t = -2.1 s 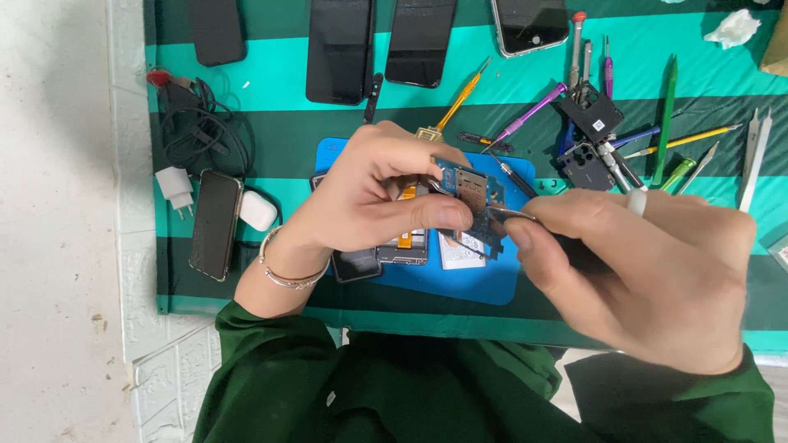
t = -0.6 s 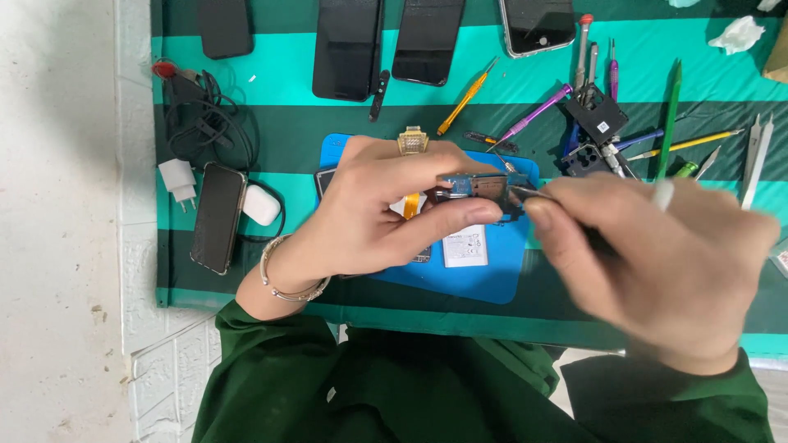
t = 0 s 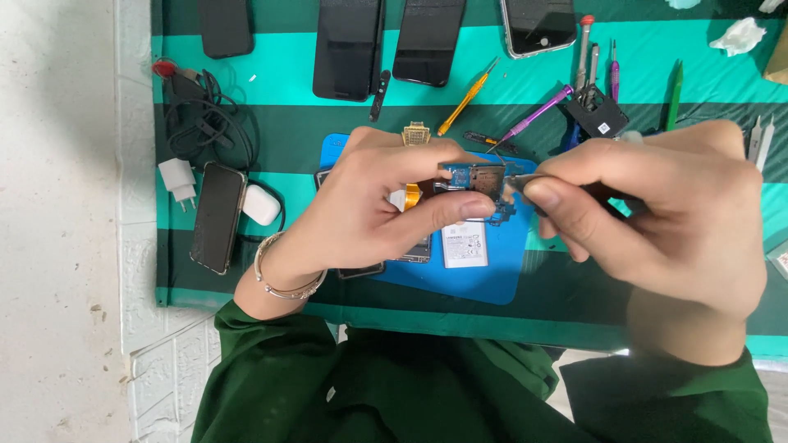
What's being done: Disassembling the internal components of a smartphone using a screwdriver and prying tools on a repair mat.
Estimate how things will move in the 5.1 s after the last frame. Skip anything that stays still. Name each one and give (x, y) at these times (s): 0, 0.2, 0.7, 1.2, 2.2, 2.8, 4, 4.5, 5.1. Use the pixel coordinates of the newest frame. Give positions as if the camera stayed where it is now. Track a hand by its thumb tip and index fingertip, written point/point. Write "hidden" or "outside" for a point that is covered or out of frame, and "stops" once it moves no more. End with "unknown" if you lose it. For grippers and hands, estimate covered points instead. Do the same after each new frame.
blue phone circuit board: (478, 185) (476, 179) (472, 171) (487, 179) (468, 141) (460, 147) (464, 173) (448, 173) (463, 185)
black-handled metal pry tool: (586, 191) (571, 182) (578, 175) (536, 194) (605, 141) (601, 154) (582, 170) (591, 172) (579, 172)
left hand: (486, 209)/(493, 191) (484, 205)/(481, 188) (477, 194)/(488, 168) (476, 177)/(510, 152) (484, 182)/(478, 126) (474, 174)/(485, 119) (475, 201)/(470, 162) (451, 155)/(486, 154) (487, 198)/(500, 167)
right hand: (535, 192)/(537, 202) (533, 177)/(536, 207) (527, 174)/(531, 191) (536, 191)/(545, 165) (514, 144)/(538, 135) (514, 153)/(522, 144) (524, 197)/(579, 124) (543, 184)/(544, 164) (540, 172)/(557, 151)

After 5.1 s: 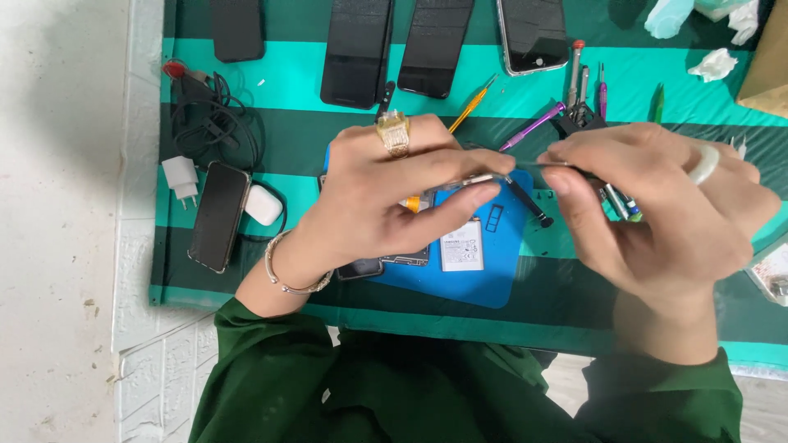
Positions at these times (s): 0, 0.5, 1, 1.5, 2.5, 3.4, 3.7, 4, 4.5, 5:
blue phone circuit board: (473, 180) (482, 187) (490, 184) (475, 201) (473, 192) (476, 181) (460, 177) (462, 173) (465, 141) (482, 155)
black-handled metal pry tool: (576, 171) (541, 191) (529, 185) (533, 194) (520, 196) (584, 180) (591, 214) (575, 220) (552, 199) (556, 216)
left hand: (495, 192)/(507, 163) (487, 197)/(501, 157) (492, 204)/(508, 158) (488, 225)/(500, 198) (494, 222)/(503, 174) (488, 201)/(491, 194) (477, 202)/(494, 185) (479, 201)/(496, 172) (448, 128)/(483, 124) (485, 205)/(505, 143)
right hand: (541, 171)/(557, 152) (529, 195)/(537, 179) (525, 202)/(535, 167) (528, 202)/(528, 185) (523, 207)/(535, 187) (528, 178)/(527, 181) (545, 193)/(543, 198) (532, 201)/(545, 195) (540, 186)/(548, 185) (534, 170)/(534, 178)

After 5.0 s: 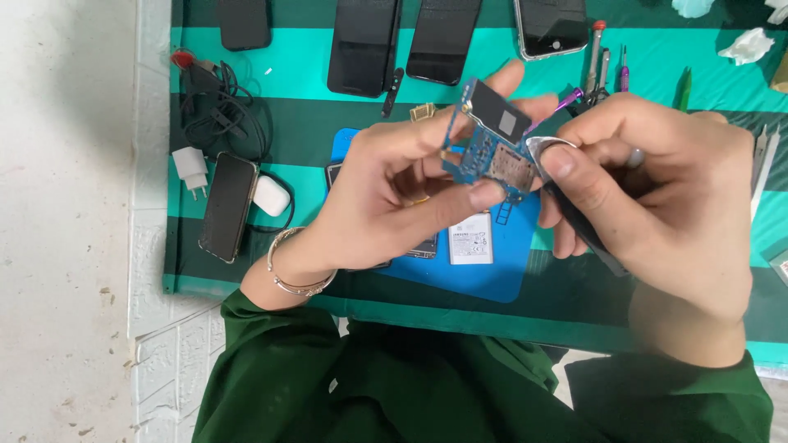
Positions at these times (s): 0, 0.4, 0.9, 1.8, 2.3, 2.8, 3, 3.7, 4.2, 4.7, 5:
blue phone circuit board: (492, 141) (486, 128) (483, 124) (498, 138) (473, 127) (477, 144) (472, 167) (477, 157) (476, 164) (476, 151) (469, 142)
black-handled metal pry tool: (571, 207) (581, 140) (590, 125) (545, 161) (603, 181) (560, 158) (553, 161) (614, 191) (545, 158) (608, 186) (618, 191)
left hand: (495, 195)/(516, 128) (488, 154)/(489, 71) (505, 156)/(483, 61) (474, 163)/(485, 125) (469, 157)/(456, 133) (484, 170)/(499, 118) (497, 182)/(509, 137) (493, 177)/(507, 143) (496, 182)/(509, 140) (497, 174)/(515, 138) (484, 169)/(509, 136)
right hand: (549, 158)/(548, 166) (578, 132)/(569, 133) (553, 136)/(560, 122) (531, 184)/(563, 157) (554, 171)/(586, 148) (562, 169)/(581, 153) (547, 179)/(571, 161) (559, 190)/(561, 163) (547, 173)/(567, 156) (557, 179)/(560, 161) (558, 184)/(560, 171)

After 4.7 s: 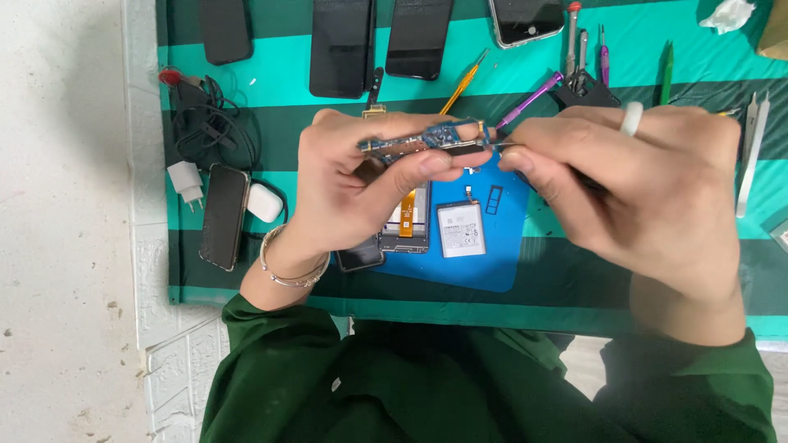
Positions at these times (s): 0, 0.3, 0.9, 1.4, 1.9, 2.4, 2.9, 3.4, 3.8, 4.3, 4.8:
blue phone circuit board: (426, 141) (419, 133) (420, 117) (430, 120) (426, 142) (429, 145) (434, 137) (416, 109) (427, 126) (438, 134) (441, 127)
black-handled metal pry tool: (560, 166) (567, 170) (522, 185) (515, 183) (527, 183) (533, 172) (518, 190) (499, 169) (533, 173) (538, 174) (541, 158)
left hand: (448, 162)/(463, 125) (434, 158)/(459, 124) (415, 136)/(435, 109) (412, 128)/(445, 105) (424, 159)/(440, 135) (430, 162)/(437, 134) (432, 149)/(441, 132) (398, 112)/(427, 91) (409, 133)/(421, 101) (431, 159)/(433, 124) (430, 139)/(440, 112)
right hand: (509, 163)/(514, 145) (508, 168)/(512, 154) (493, 177)/(498, 170) (491, 171)/(491, 163) (496, 168)/(506, 151) (490, 159)/(496, 148) (496, 151)/(492, 170) (491, 178)/(476, 154) (496, 177)/(502, 156) (504, 165)/(510, 150) (487, 158)/(497, 162)

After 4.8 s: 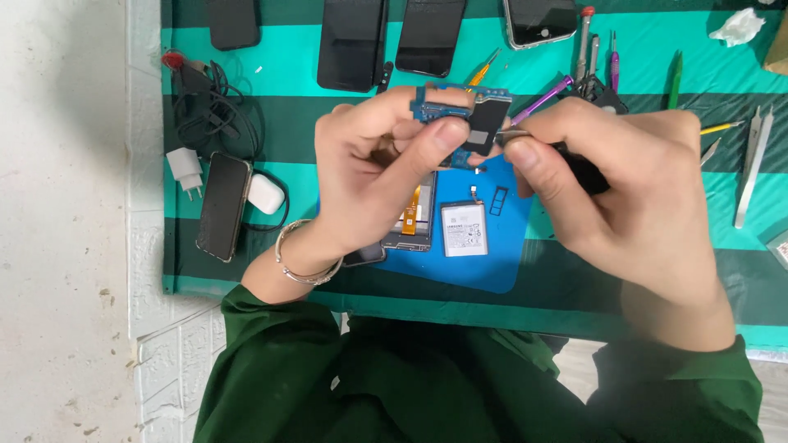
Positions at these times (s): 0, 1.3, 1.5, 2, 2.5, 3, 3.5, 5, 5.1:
blue phone circuit board: (465, 121) (447, 103) (452, 107) (455, 120) (466, 143) (467, 136) (464, 118) (457, 145) (457, 142)
black-handled metal pry tool: (566, 156) (538, 158) (536, 160) (568, 197) (578, 186) (559, 180) (568, 147) (530, 134) (523, 133)
left hand: (454, 133)/(465, 106) (433, 105)/(451, 78) (439, 112)/(459, 83) (441, 127)/(462, 105) (448, 155)/(460, 121) (456, 157)/(462, 122) (450, 128)/(462, 102) (463, 159)/(478, 117) (462, 156)/(474, 117)
right hand: (512, 154)/(519, 159) (491, 151)/(494, 169) (495, 157)/(497, 181) (537, 172)/(546, 157) (541, 169)/(541, 161) (528, 158)/(537, 141) (523, 128)/(520, 140) (533, 141)/(548, 117) (526, 129)/(543, 120)

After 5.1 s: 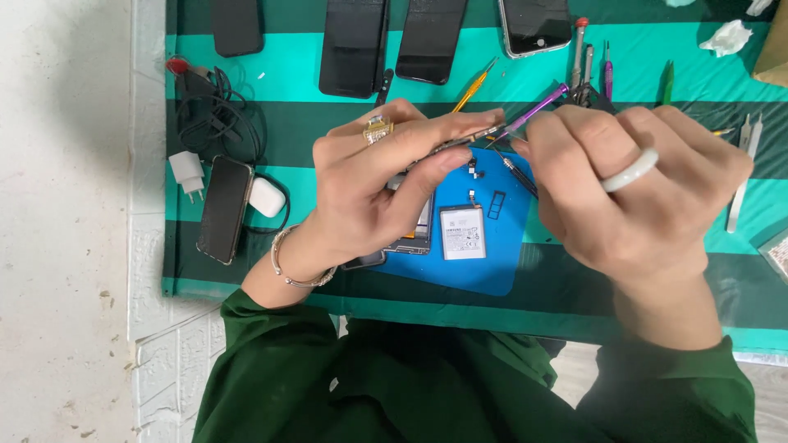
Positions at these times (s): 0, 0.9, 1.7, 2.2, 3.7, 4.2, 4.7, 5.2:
blue phone circuit board: (456, 144) (466, 143) (465, 146) (459, 148) (467, 156) (467, 164) (442, 165) (443, 156)
black-handled metal pry tool: (520, 137) (574, 174) (558, 180) (562, 168) (561, 171) (548, 170) (530, 169) (492, 161)
left hand: (461, 158)/(473, 120) (446, 156)/(455, 122) (458, 164)/(465, 123) (453, 162)/(465, 132) (464, 176)/(483, 141) (464, 179)/(482, 154) (450, 175)/(464, 162) (455, 178)/(468, 141)
right hand: (522, 132)/(538, 124) (530, 167)/(538, 146) (527, 155)/(524, 134) (519, 155)/(510, 151) (537, 153)/(529, 146) (527, 173)/(521, 168) (504, 177)/(503, 168) (483, 181)/(505, 162)

